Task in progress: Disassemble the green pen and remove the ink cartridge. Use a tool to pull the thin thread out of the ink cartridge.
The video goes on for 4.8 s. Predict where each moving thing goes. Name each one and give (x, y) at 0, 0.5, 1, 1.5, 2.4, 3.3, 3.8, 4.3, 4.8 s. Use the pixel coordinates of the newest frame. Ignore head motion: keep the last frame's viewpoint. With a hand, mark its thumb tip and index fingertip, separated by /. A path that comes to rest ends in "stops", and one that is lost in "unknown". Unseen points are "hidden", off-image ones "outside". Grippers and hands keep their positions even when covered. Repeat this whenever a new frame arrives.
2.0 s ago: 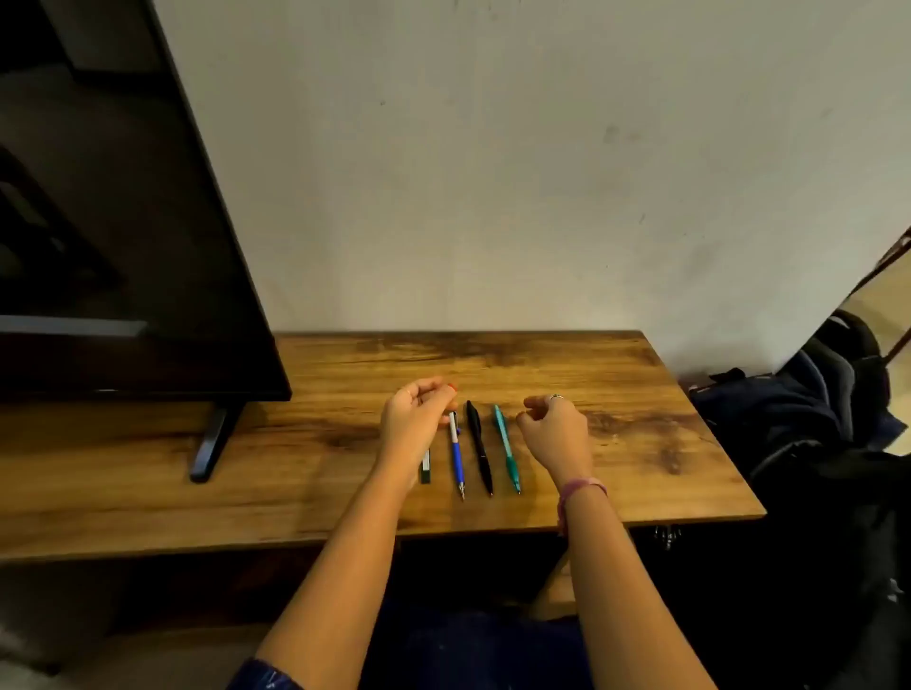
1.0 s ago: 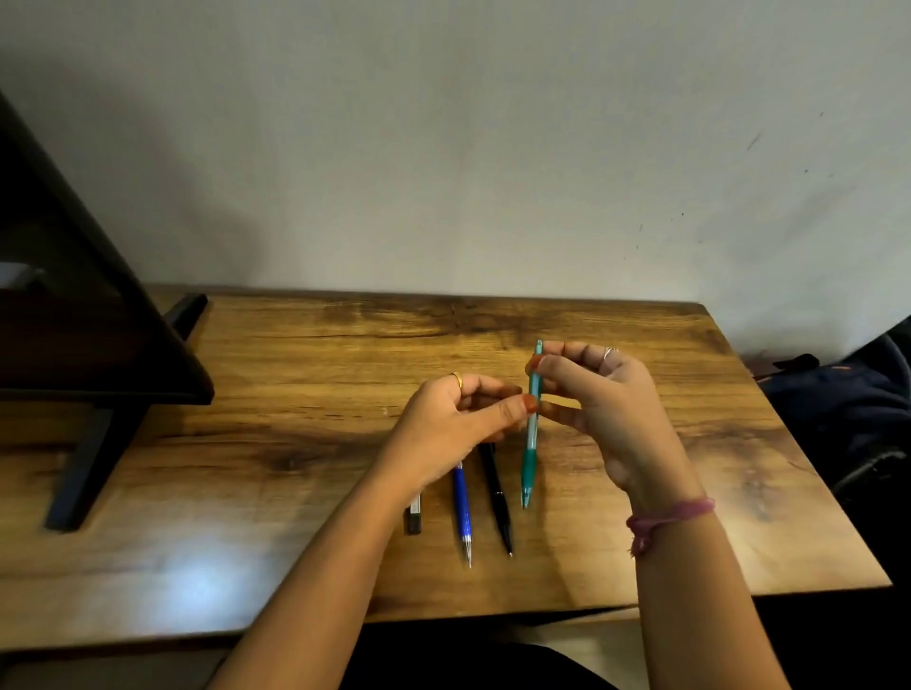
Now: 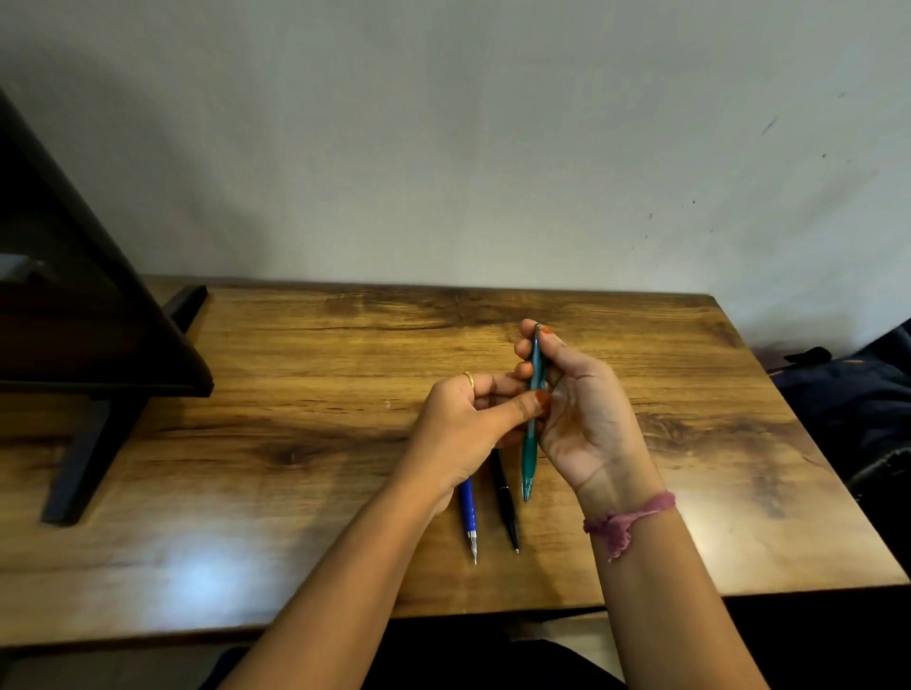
green mechanical pencil: (534, 415) (538, 436) (539, 441) (549, 443) (548, 445) (535, 438) (536, 428) (560, 460) (557, 467)
small green pencil cap: (538, 330) hidden hidden hidden hidden (574, 409) stops
tiny white eraser plug: hidden (545, 356) (542, 361) (550, 361) (560, 361) (591, 415) stops
left hand: (542, 397)/(543, 386) (552, 418)/(547, 409) (556, 420)/(548, 411) (564, 421)/(558, 412) (564, 430)/(558, 417) (548, 413)/(540, 406) (545, 403)/(540, 397) (372, 334)/(379, 336) (387, 350)/(389, 354)
right hand: (531, 334)/(513, 324) (591, 357)/(585, 348) (577, 401)/(581, 391) (568, 361)/(549, 361) (552, 359)/(540, 351) (605, 413)/(603, 400) (528, 454)/(538, 445) (548, 475)/(563, 475) (546, 480)/(564, 482)

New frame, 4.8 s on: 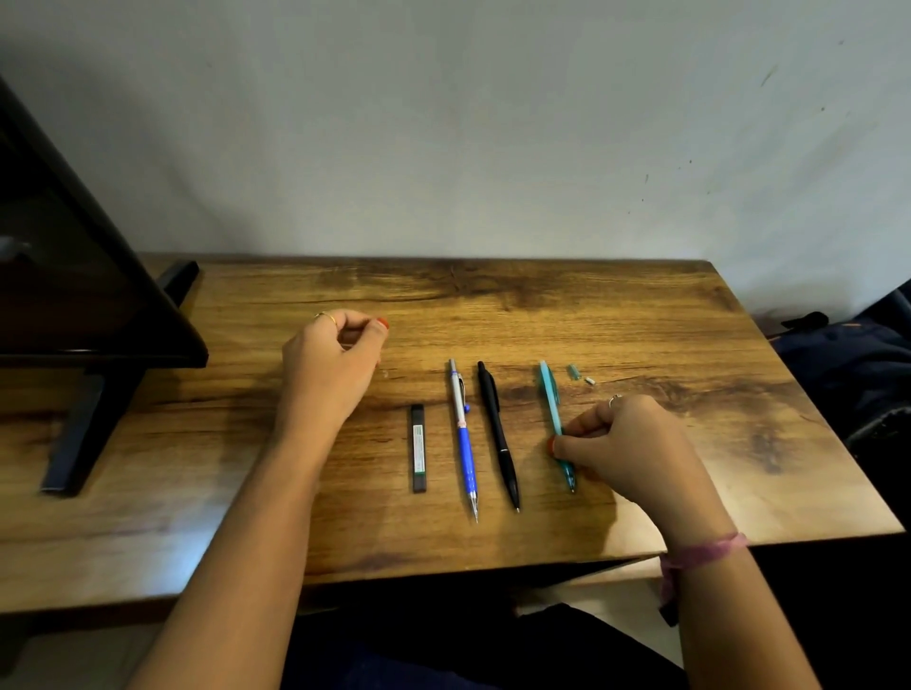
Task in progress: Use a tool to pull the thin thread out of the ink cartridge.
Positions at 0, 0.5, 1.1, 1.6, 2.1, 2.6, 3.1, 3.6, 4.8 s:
green mechanical pencil: (557, 427) (559, 476) stops
pencil lead case with white label: (419, 448) (419, 447) (412, 379) (376, 355) (368, 345) (417, 363) (430, 364) (437, 364) (451, 354)
small black lead case cap: (417, 410) (417, 409) (430, 357) (449, 355) (422, 447) stops
left hand: (383, 317)/(385, 320) (442, 431)/(408, 437) (433, 380)/(420, 362) (393, 357)/(389, 338) (381, 350)/(387, 328) (415, 367)/(424, 351) (424, 368)/(439, 351) (430, 364)/(447, 346) (457, 362)/(456, 322)
right hand: (546, 442)/(563, 442) (511, 358)/(511, 363) (434, 351)/(429, 348) (451, 364)/(444, 353) (432, 410)/(416, 404) (464, 383)/(449, 364) (466, 383)/(452, 364) (474, 378)/(459, 361) (490, 319)/(487, 294)

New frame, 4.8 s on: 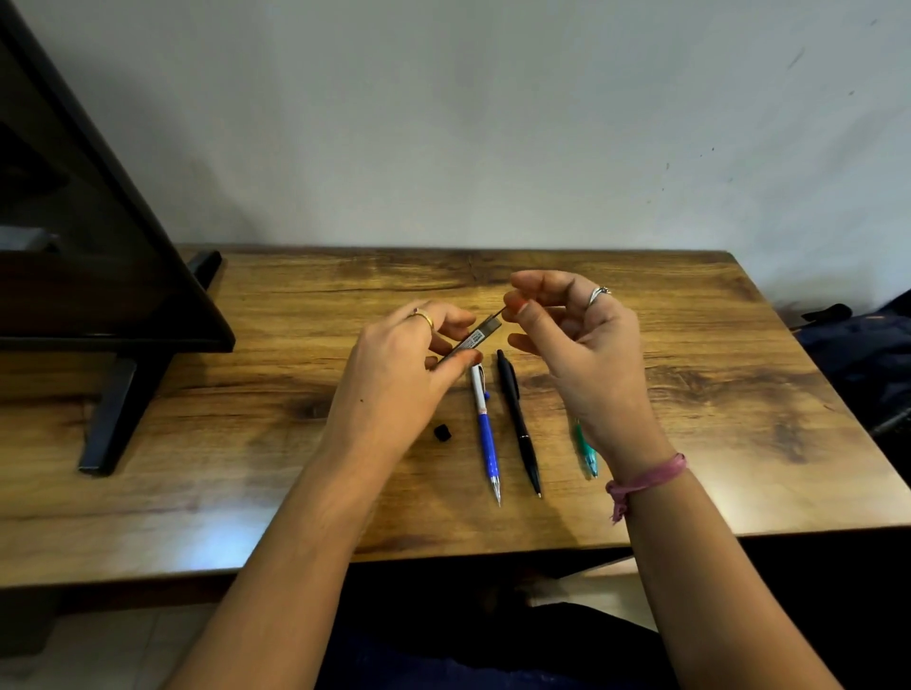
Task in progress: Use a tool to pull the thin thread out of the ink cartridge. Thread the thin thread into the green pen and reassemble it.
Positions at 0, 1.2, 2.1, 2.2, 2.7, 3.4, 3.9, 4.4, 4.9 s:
green mechanical pencil: (584, 445) (584, 445) (584, 445) (584, 445) (584, 445) (584, 445) (584, 445) (584, 445) (602, 430)
pencil lead case with white label: (474, 339) (460, 337) (492, 347) (492, 346) (478, 346) (477, 346) (418, 376) (406, 414) (417, 411)
thin pencil lead: hidden hidden hidden hidden hidden (509, 306) (542, 297) (562, 304) (626, 295)
left hand: (479, 347)/(478, 308) (447, 344)/(466, 319) (452, 360)/(484, 325) (453, 360)/(483, 325) (480, 347)/(493, 326) (490, 355)/(488, 325) (433, 398)/(427, 373) (431, 387)/(416, 371) (609, 401)/(575, 403)
right hand: (513, 304)/(511, 278) (503, 355)/(489, 338) (519, 354)/(499, 340) (519, 353)/(499, 341) (519, 332)/(522, 313) (529, 287)/(535, 268) (580, 275)/(586, 265) (599, 279)/(600, 271) (666, 266)/(674, 260)

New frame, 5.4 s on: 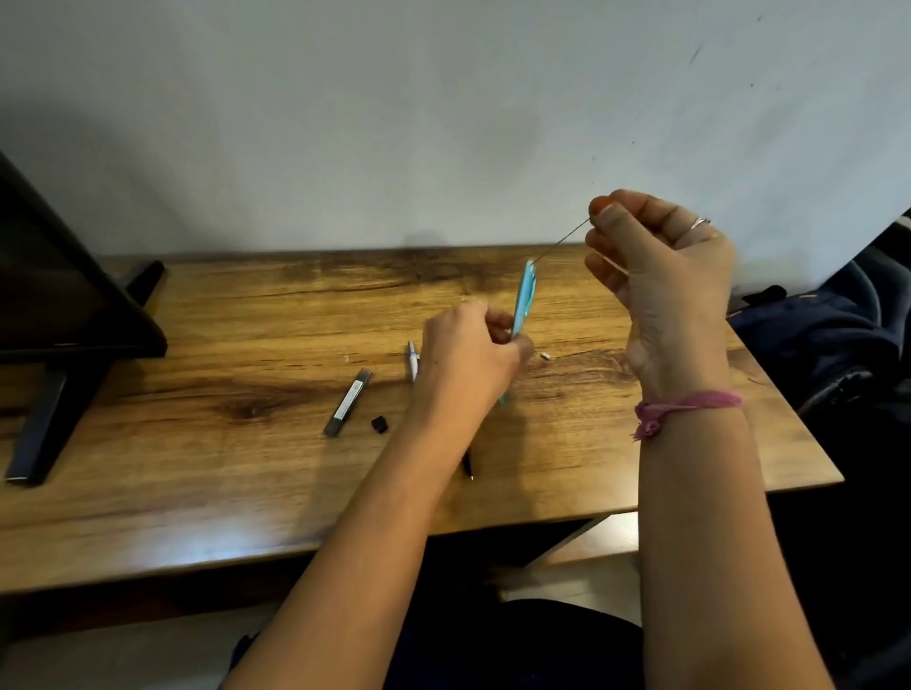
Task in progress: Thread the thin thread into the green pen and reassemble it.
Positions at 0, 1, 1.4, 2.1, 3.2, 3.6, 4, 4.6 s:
green mechanical pencil: (518, 324) (497, 275) (499, 278) (501, 275) (505, 291) (515, 367) (509, 397) (512, 395)
thin pencil lead: (562, 239) (585, 174) (580, 186) (563, 203) hidden hidden hidden hidden
left hand: (530, 336)/(518, 323) (505, 282)/(493, 271) (505, 286)/(496, 273) (508, 287)/(497, 270) (523, 302)/(499, 281) (329, 287)/(322, 282) (329, 328)/(326, 329) (330, 328)/(326, 332)
right hand: (599, 209)/(605, 200) (641, 113)/(660, 106) (629, 125)/(646, 121) (581, 162)/(596, 147) (505, 276)/(510, 271) (506, 347)/(517, 345) (495, 376)/(507, 374) (376, 409)/(375, 395)

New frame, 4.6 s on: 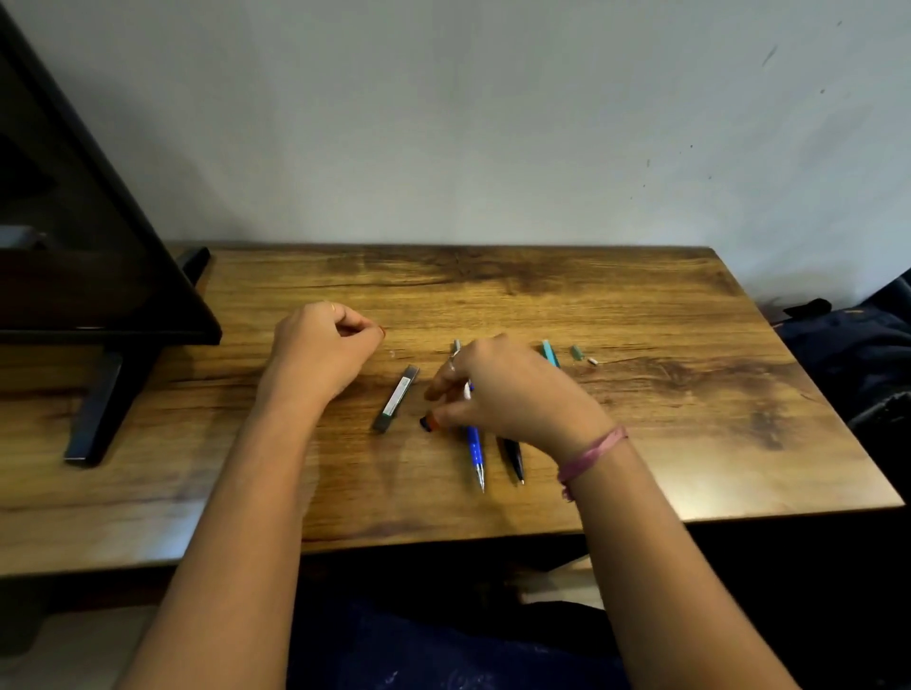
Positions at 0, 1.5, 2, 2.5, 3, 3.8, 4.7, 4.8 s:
green mechanical pencil: (549, 356) (549, 356) (549, 356) (549, 356) (549, 356) (549, 356) (564, 395) (563, 385)
tiny white eraser plug: (592, 360) (592, 360) (592, 360) (592, 360) (592, 360) (593, 360) (622, 297) (626, 287)
pencil lead case with white label: (396, 398) (422, 322) (417, 322) (417, 335) (411, 399) (417, 406) stops
small black lead case cap: (426, 423) (452, 298) (445, 300) (431, 315) (420, 373) (430, 374) stops
left hand: (381, 323)/(377, 328) (427, 335)/(426, 313) (425, 333)/(423, 311) (425, 353)/(417, 336) (429, 400)/(414, 405) (546, 362)/(527, 371) (569, 387)/(548, 376) (573, 379)/(554, 373)
right hand: (429, 408)/(426, 393) (461, 290)/(460, 284) (457, 297)/(447, 283) (508, 291)/(492, 265) (579, 305)/(566, 290) (597, 353)/(597, 349) (615, 332)/(615, 335) (621, 316)/(620, 314)

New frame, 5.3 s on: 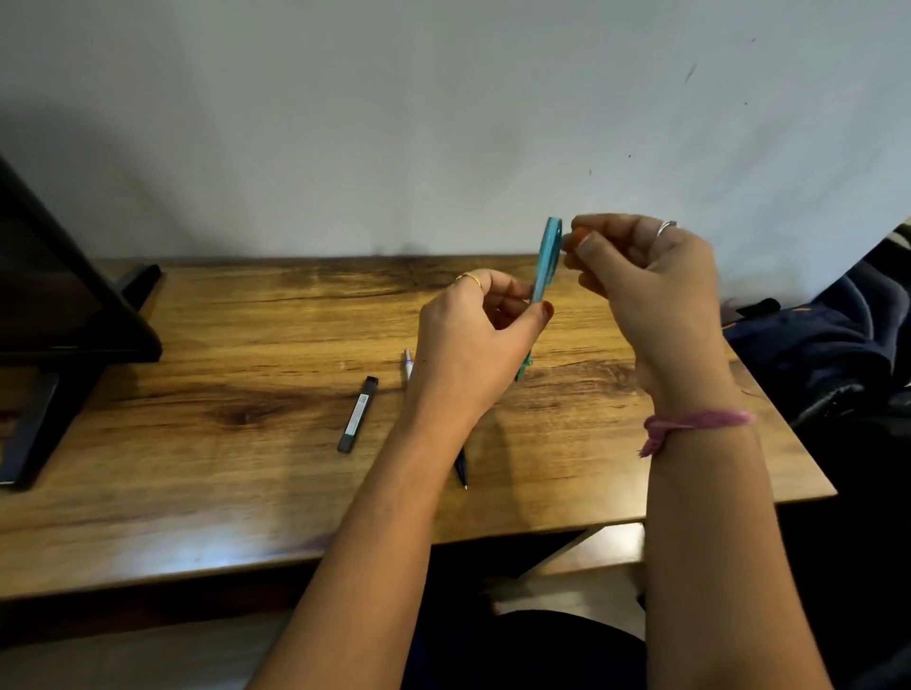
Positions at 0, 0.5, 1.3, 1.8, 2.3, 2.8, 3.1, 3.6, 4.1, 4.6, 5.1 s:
green mechanical pencil: (539, 294) (546, 275) (548, 286) (519, 309) (519, 313) (534, 316) (538, 315) (538, 316) (538, 320) (538, 317) (558, 289)
small green pencil cap: (526, 358) (526, 358) (526, 358) (526, 358) (546, 309) (576, 237) (583, 232) (583, 236) (571, 246) (562, 236) (603, 215)
tiny white eraser plug: (568, 238) (597, 195) (594, 224) (539, 226) (536, 234) (564, 238) (575, 241) (576, 248) hidden hidden hidden
left hand: (553, 300)/(536, 289) (544, 286)/(530, 263) (534, 307)/(534, 283) (529, 310)/(523, 297) (526, 317)/(517, 301) (541, 322)/(532, 305) (541, 327)/(538, 308) (538, 330)/(536, 308) (536, 321)/(542, 305) (536, 319)/(545, 305) (496, 296)/(494, 299)
right hand: (582, 233)/(578, 219) (609, 198)/(601, 182) (601, 225)/(588, 213) (548, 321)/(544, 315) (527, 346)/(526, 350) (582, 241)/(573, 233) (590, 238)/(579, 230) (591, 245)/(575, 237) (577, 250)/(567, 244) (561, 254)/(529, 249) (575, 256)/(546, 253)

